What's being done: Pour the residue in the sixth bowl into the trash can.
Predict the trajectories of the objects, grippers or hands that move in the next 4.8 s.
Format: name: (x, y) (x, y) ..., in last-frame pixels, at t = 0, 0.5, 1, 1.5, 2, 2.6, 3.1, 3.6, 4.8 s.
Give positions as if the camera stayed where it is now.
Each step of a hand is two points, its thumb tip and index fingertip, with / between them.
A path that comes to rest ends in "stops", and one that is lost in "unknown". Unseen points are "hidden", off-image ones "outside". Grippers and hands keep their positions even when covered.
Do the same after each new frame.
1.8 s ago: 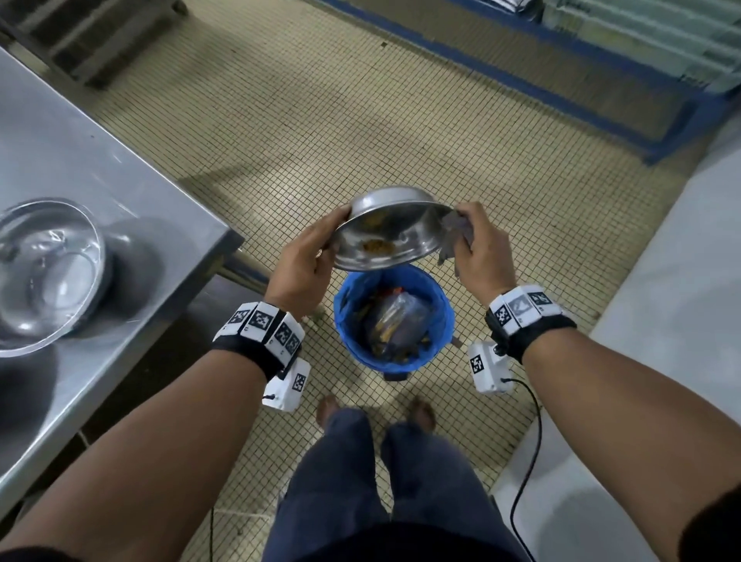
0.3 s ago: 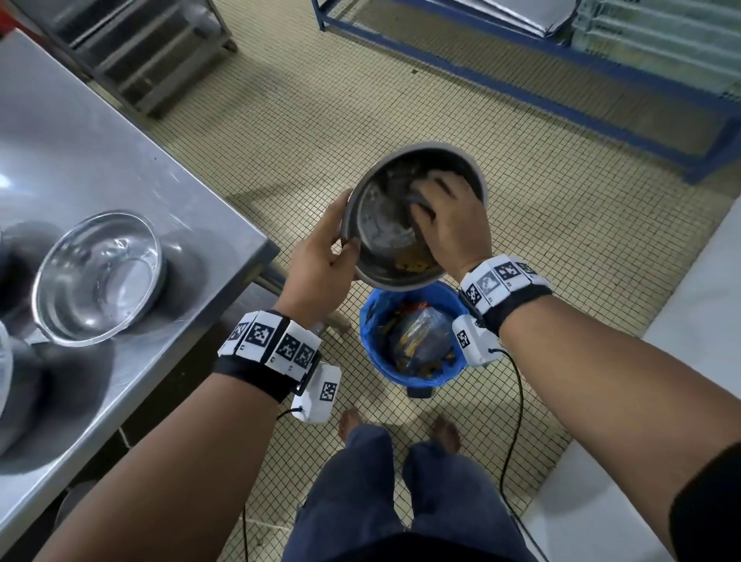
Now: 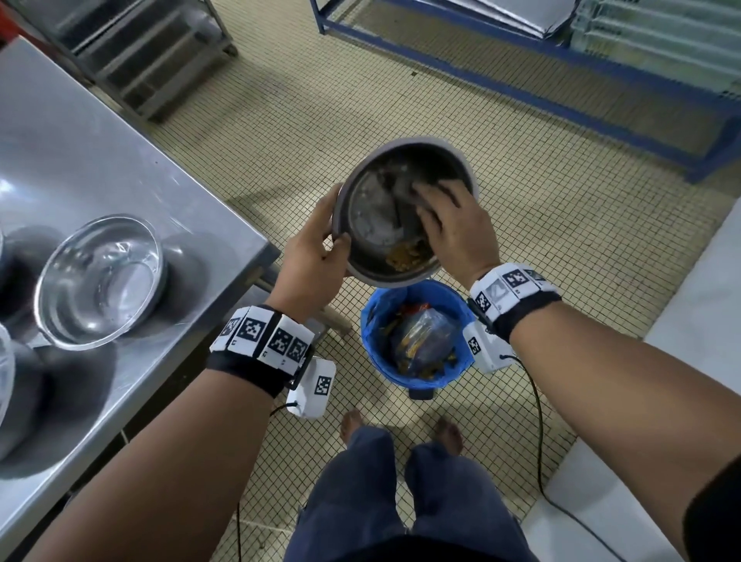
stainless steel bowl: (404, 212) (406, 210) (393, 170) (386, 166) (389, 175) (392, 160) (383, 167) (405, 184) (402, 175)
grey cloth: (405, 189) (389, 192) (380, 191) (369, 197) (402, 213) (399, 168) (416, 228) (360, 171) (418, 132)
left hand: (347, 238)/(344, 183) (343, 236)/(334, 182) (327, 202)/(325, 128) (314, 197)/(317, 120) (309, 193)/(317, 127) (316, 194)/(318, 124) (313, 196)/(312, 136) (332, 217)/(332, 142) (333, 211)/(332, 134)
right hand: (425, 205)/(419, 183) (410, 209)/(401, 184) (405, 208)/(386, 182) (391, 204)/(369, 183) (405, 236)/(388, 219) (412, 201)/(400, 176) (421, 245)/(418, 228) (375, 205)/(351, 170) (432, 161)/(429, 131)

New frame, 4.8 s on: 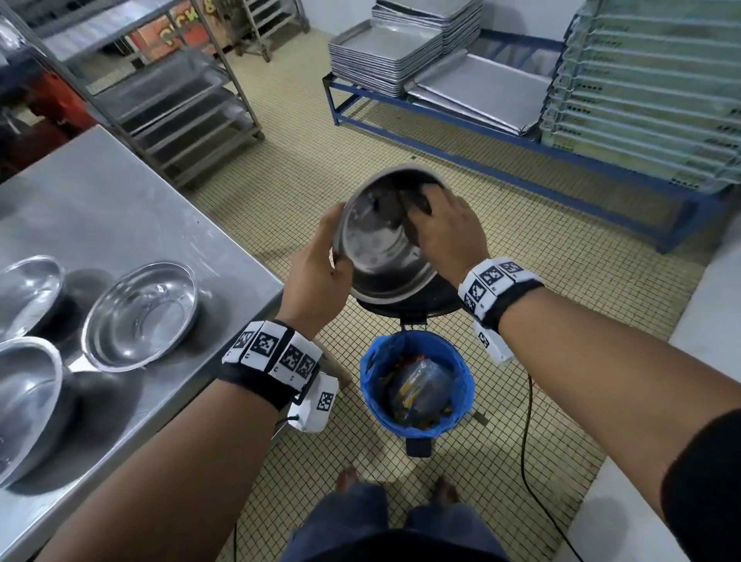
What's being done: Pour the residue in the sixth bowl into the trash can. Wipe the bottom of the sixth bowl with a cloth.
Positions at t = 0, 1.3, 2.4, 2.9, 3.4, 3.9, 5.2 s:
stainless steel bowl: (394, 234) (389, 206) (365, 203) (360, 207) (367, 228) (356, 207) (345, 196)
grey cloth: (408, 205) (388, 174) (339, 244) (361, 209) (373, 298) (376, 263) (392, 110)
left hand: (342, 258)/(344, 205) (331, 240)/(329, 169) (312, 244)/(300, 183) (307, 237)/(298, 171) (305, 253)/(303, 194) (298, 244)/(289, 182) (290, 218)/(281, 157)
right hand: (418, 225)/(415, 204) (395, 196)/(391, 173) (347, 260)/(331, 235) (378, 236)/(368, 205) (399, 312)/(381, 292) (399, 292)/(386, 263) (381, 115)/(387, 94)

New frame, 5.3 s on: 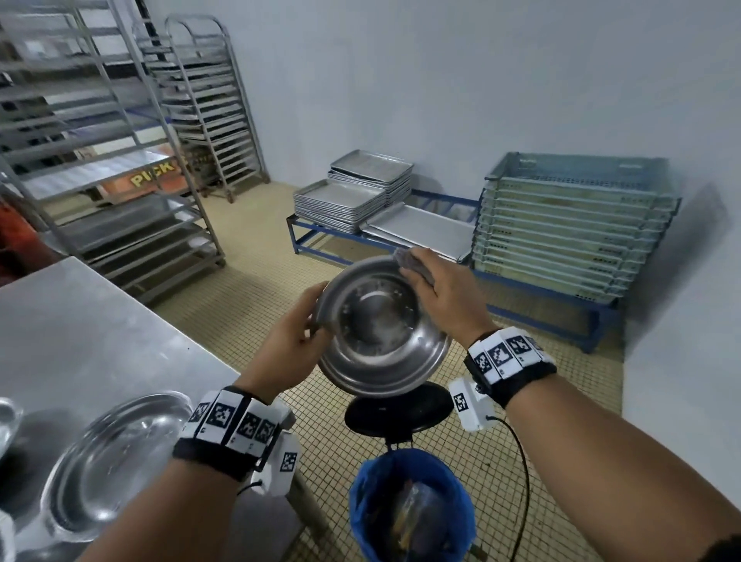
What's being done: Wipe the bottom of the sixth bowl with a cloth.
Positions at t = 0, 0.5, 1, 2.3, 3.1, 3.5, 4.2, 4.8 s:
stainless steel bowl: (383, 326) (384, 321) (384, 315) (396, 294) (377, 287) (380, 299) (379, 297) (386, 285)
grey cloth: (410, 263) (389, 248) (399, 249) (422, 224) (428, 234) (417, 236) (424, 243) (373, 267)
left hand: (336, 323)/(341, 282) (351, 275)/(361, 255) (354, 267)/(367, 250) (352, 250)/(360, 234) (345, 238)/(353, 219) (352, 246)/(361, 227) (342, 252)/(350, 236) (344, 239)/(356, 228)
right hand: (405, 267)/(405, 252) (393, 255)/(394, 234) (402, 252)/(397, 232) (418, 228)/(420, 205) (419, 236)/(419, 217) (410, 241)/(411, 219) (413, 251)/(421, 222) (373, 309)/(360, 275)

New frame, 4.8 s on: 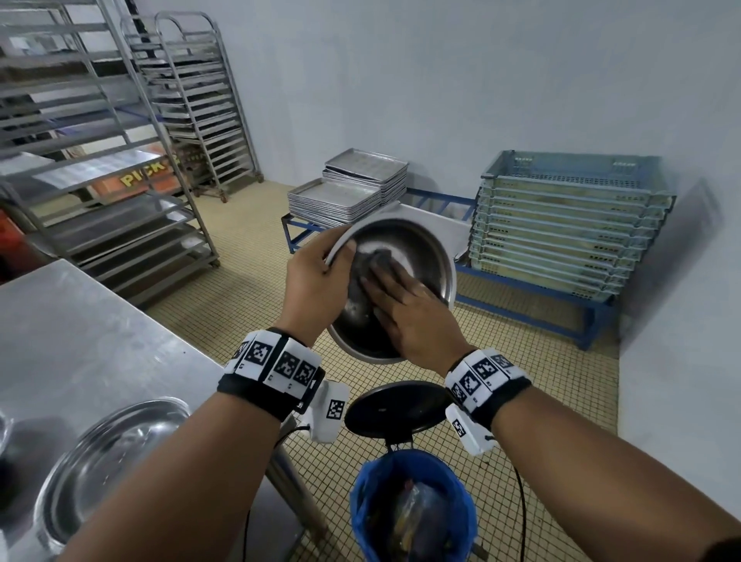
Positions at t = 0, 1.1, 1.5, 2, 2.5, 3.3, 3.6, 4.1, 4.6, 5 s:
stainless steel bowl: (390, 287) (380, 304) (379, 314) (381, 290) (377, 290) (347, 282) (365, 289) (424, 291) (420, 260) (424, 295)
grey cloth: (375, 269) (408, 242) (403, 253) (422, 234) (426, 242) (408, 246) (406, 233) (449, 226) (473, 218) (443, 236)
left hand: (347, 242)/(359, 230) (338, 256)/(349, 242) (350, 261)/(361, 242) (334, 245)/(342, 231) (333, 252)/(339, 238) (300, 238)/(310, 231) (313, 246)/(322, 236) (391, 234)/(401, 219) (373, 225)/(381, 209) (394, 240)/(404, 224)
right hand: (375, 312)/(362, 277) (402, 242)/(409, 220) (409, 255)/(399, 231) (413, 232)/(411, 217) (421, 238)/(417, 225) (399, 245)/(401, 220) (400, 233)/(400, 205) (447, 228)/(436, 203) (466, 219)/(464, 192) (444, 237)/(431, 211)

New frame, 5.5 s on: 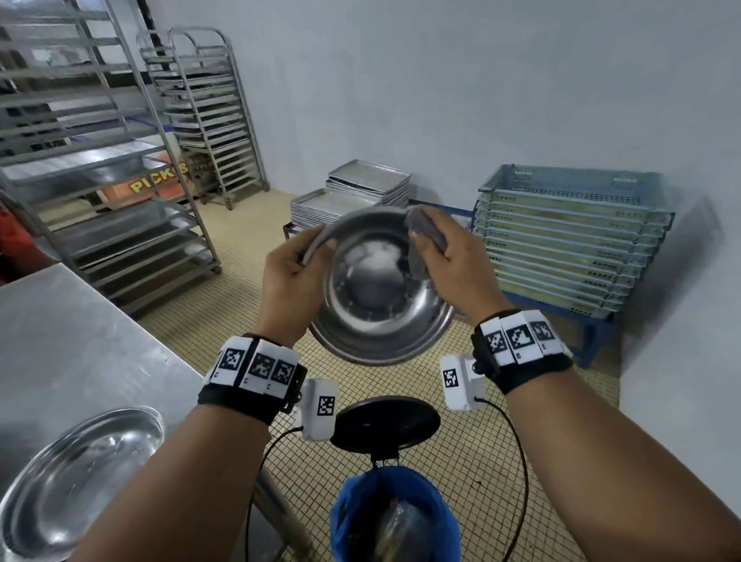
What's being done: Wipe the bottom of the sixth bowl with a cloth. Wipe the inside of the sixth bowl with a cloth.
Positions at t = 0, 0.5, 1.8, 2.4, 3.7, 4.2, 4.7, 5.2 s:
stainless steel bowl: (380, 286) (373, 297) (361, 310) (348, 355) (361, 409) stops
grey cloth: (421, 234) (419, 242) (381, 289) (372, 319) (364, 399) (364, 392) (379, 388) (379, 378)
left hand: (331, 240)/(339, 227) (338, 237)/(349, 219) (324, 244)/(338, 261) (307, 319)/(312, 312) (343, 392)/(334, 371) (346, 386)/(332, 363) (359, 394)/(348, 368) (355, 391)/(349, 368)
right hand: (417, 234)/(418, 208) (414, 244)/(415, 214) (381, 297)/(382, 262) (368, 318)/(378, 281) (365, 417)/(374, 375) (367, 403)/(374, 364) (383, 391)/(392, 359) (386, 371)/(394, 347)

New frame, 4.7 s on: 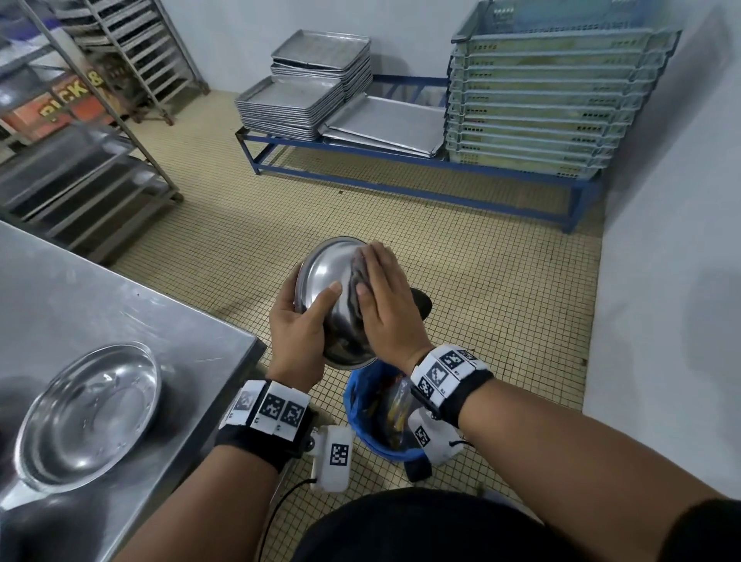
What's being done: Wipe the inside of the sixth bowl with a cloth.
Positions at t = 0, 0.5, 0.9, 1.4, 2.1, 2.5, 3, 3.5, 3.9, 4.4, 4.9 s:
stainless steel bowl: (342, 301) (343, 300) (340, 291) (329, 287) (336, 282) (341, 284) (322, 272) (322, 268) (326, 248) (311, 209) (312, 202)
grey cloth: (359, 278) (357, 268) (346, 256) (328, 264) (364, 243) (349, 230) (343, 250) (340, 250) (366, 206) (380, 227) (385, 206)
left hand: (337, 287)/(321, 263) (332, 285)/(321, 262) (329, 274)/(319, 249) (302, 265)/(314, 250) (287, 263)/(299, 248) (312, 253)/(296, 229) (326, 270)/(288, 224) (309, 267)/(276, 226) (314, 257)/(276, 224) (304, 217)/(257, 173) (292, 210)/(250, 176)
right hand: (363, 280)/(368, 247) (362, 259)/(369, 234) (350, 247)/(355, 225) (335, 267)/(336, 237) (370, 232)/(362, 217) (352, 216)/(338, 205) (351, 245)/(348, 209) (343, 246)/(342, 207) (371, 193)/(362, 180) (380, 207)/(383, 179) (391, 186)/(382, 163)

